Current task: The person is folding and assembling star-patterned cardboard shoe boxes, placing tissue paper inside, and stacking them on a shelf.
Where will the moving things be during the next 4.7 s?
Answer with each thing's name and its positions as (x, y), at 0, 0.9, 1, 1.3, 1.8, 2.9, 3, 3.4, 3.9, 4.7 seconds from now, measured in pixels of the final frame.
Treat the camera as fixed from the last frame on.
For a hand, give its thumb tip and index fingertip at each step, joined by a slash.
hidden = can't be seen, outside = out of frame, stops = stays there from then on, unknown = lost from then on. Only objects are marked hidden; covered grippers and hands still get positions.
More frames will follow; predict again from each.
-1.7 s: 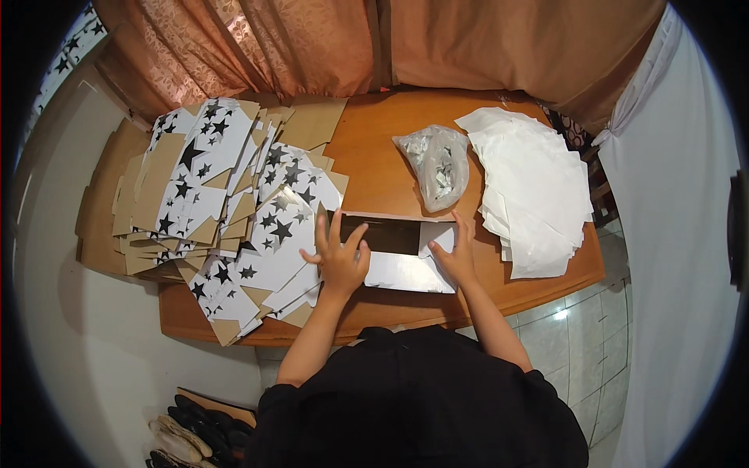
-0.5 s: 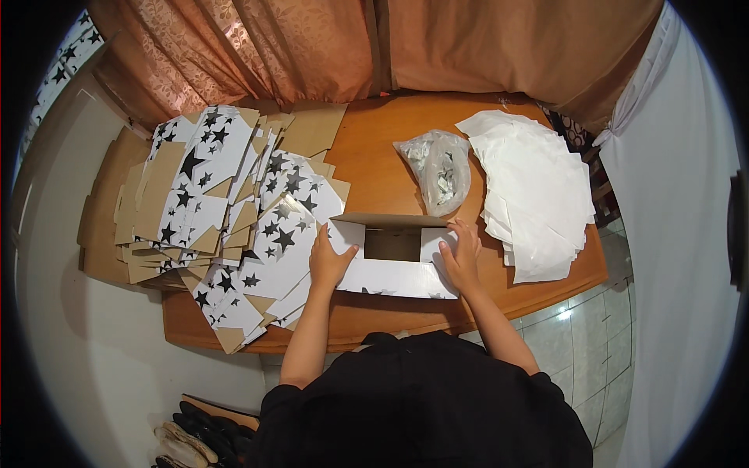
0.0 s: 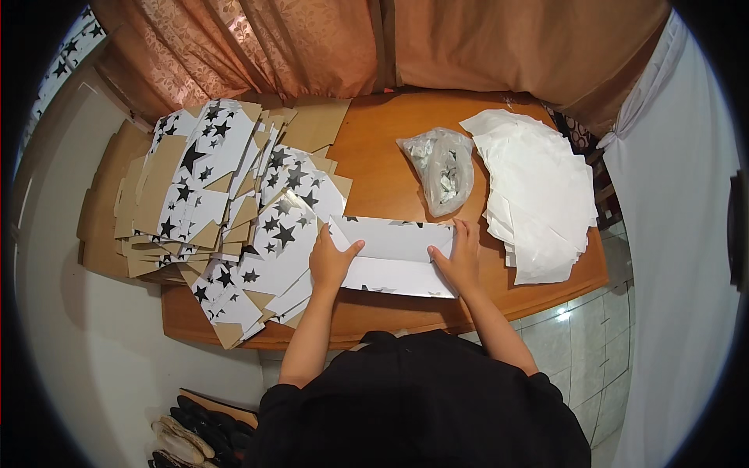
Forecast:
star-patterned cardboard shoe box: (392, 255) (389, 266) (390, 262) (387, 238) (399, 257) (395, 251) (396, 249) (393, 247) (408, 241) (404, 243)
white tissue paper sheet: (542, 205) (542, 205) (542, 205) (542, 205) (542, 205) (542, 205) (542, 205) (542, 205) (547, 208) (484, 241)
left hand: (360, 244)/(326, 226) (298, 298)/(283, 255) (300, 299)/(286, 257) (318, 294)/(306, 271) (357, 309)/(335, 280) (432, 291)/(442, 273) (414, 290)/(422, 271) (399, 296)/(403, 277) (422, 274)/(427, 261) (461, 249)/(456, 242)
right hand: (435, 249)/(455, 221) (480, 284)/(487, 233) (485, 284)/(492, 237) (474, 289)/(469, 273) (462, 282)/(475, 260) (471, 286)/(475, 269) (470, 286)/(473, 270) (471, 285)/(471, 270) (515, 278)/(519, 262) (463, 311)/(469, 298)

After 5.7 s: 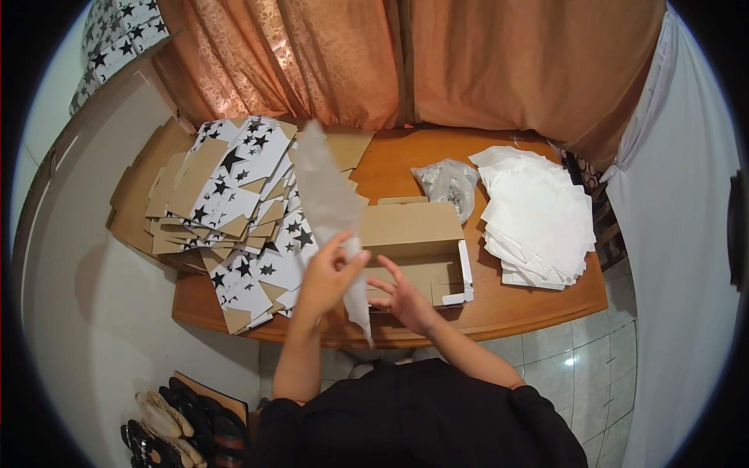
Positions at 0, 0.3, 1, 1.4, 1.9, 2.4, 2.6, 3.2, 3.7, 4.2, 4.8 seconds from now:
white tissue paper sheet: (331, 222) (393, 242) (412, 273) (408, 271) (409, 264) (403, 268) (402, 266) (411, 263) (411, 261) (404, 266) (408, 267)
small silica gel packet: hidden hidden hidden hidden hidden hidden hidden hidden (459, 213) (429, 239) (430, 261)
left hand: (361, 256)/(355, 235) (423, 275)/(423, 258) (424, 286)/(436, 266) (416, 300)/(429, 285) (407, 294)/(412, 291) (391, 314)/(399, 307) (388, 309)/(394, 305) (396, 293)/(394, 292) (388, 274)/(386, 271) (397, 307)/(397, 306) (399, 282)/(396, 281)
right hand: (398, 285)/(377, 264) (434, 287)/(432, 266) (457, 313)/(465, 314) (457, 320)/(462, 318) (445, 312)/(455, 282) (436, 313)/(429, 304) (432, 314)/(427, 306) (460, 213)/(458, 209) (461, 219)/(463, 212) (436, 245)/(436, 239) (434, 269)/(428, 261)

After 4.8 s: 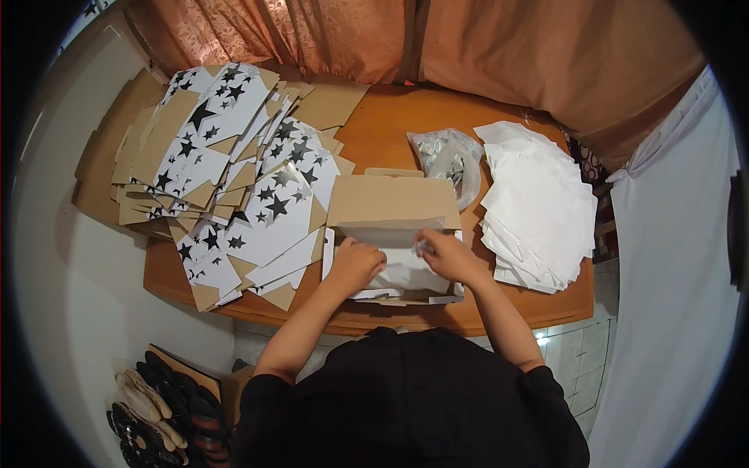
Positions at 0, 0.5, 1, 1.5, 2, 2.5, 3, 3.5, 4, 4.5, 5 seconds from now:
star-patterned cardboard shoe box: (393, 238) (393, 238) (393, 238) (393, 238) (393, 238) (393, 238) (394, 242) (396, 248) (396, 237) (393, 254) (397, 254)
left hand: (383, 267)/(379, 264) (386, 256)/(385, 252) (383, 276)/(385, 265) (391, 287)/(390, 277) (399, 281)/(401, 259) (398, 288)/(395, 279) (371, 309)/(363, 260) (374, 293)/(340, 259) (362, 283)/(310, 253) (345, 288)/(293, 252) (364, 291)/(339, 265)
right hand: (423, 259)/(418, 248) (420, 240)/(415, 237) (430, 252)/(423, 254) (437, 274)/(432, 275) (436, 276)/(433, 275) (419, 269)/(412, 254) (448, 205)/(466, 190) (464, 238)/(490, 209) (483, 184)/(513, 172) (436, 256)/(473, 225) (439, 298)/(460, 266)

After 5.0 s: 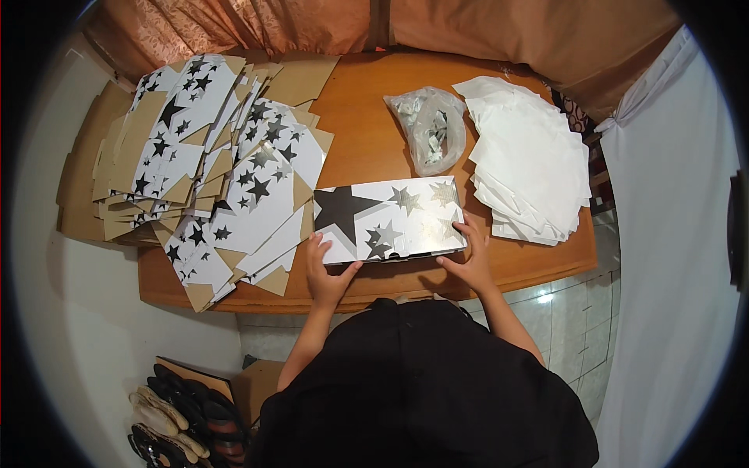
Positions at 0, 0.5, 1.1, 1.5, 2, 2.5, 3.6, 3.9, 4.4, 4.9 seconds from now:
star-patterned cardboard shoe box: (389, 219) (388, 218) (386, 205) (387, 204) (386, 205) (386, 204) (386, 205) (387, 203) (396, 221) (392, 219)
left hand: (359, 263)/(329, 239) (355, 265)/(341, 245) (369, 253)/(362, 234) (383, 250)/(379, 226) (385, 248)/(379, 227) (385, 245)/(378, 228) (388, 245)/(378, 230) (387, 243)/(379, 228) (383, 260)/(382, 245) (333, 244)/(325, 233)
right hand: (438, 260)/(456, 224) (440, 253)/(447, 229) (443, 229)/(438, 214) (414, 252)/(408, 242) unknown

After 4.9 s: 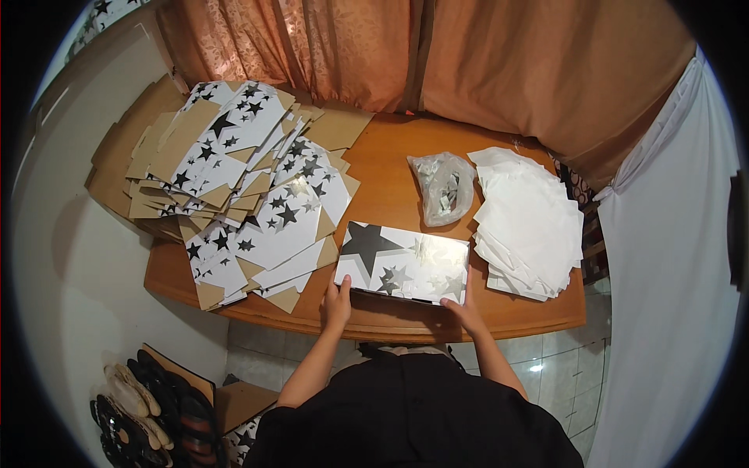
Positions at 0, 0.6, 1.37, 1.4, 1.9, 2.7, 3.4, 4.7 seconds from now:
star-patterned cardboard shoe box: (403, 263) (351, 281) (255, 294) (248, 285) (166, 97) hidden hidden hidden
left hand: (348, 276)/(341, 267) (269, 310)/(275, 301) (201, 382)/(152, 358) (190, 378)/(141, 352) (53, 214)/(35, 182) unknown
right hand: (444, 301)/(468, 266) (422, 336)/(451, 281) (354, 367)/(403, 285) (346, 359)/(393, 271) (213, 161)/(269, 106) unknown

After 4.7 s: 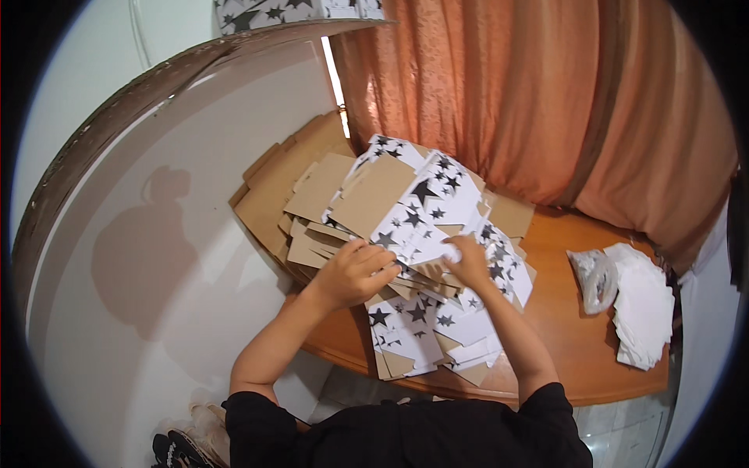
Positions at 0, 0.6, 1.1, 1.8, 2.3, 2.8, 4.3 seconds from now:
star-patterned cardboard shoe box blank: (404, 208) (408, 210) (433, 239) (541, 284) (568, 318) (555, 306) (547, 352)
left hand: (384, 273)/(396, 269) (387, 290)/(396, 278) (398, 238)/(406, 237) (470, 256)/(467, 246) (504, 282)/(511, 278) (496, 275)/(501, 276) (514, 303)/(516, 312)
right hand: (446, 257)/(447, 241) (429, 278)/(424, 271) (499, 319)/(513, 301) (635, 295)/(625, 283) (636, 312)/(620, 305) (628, 278)/(618, 280) (600, 334)/(587, 332)

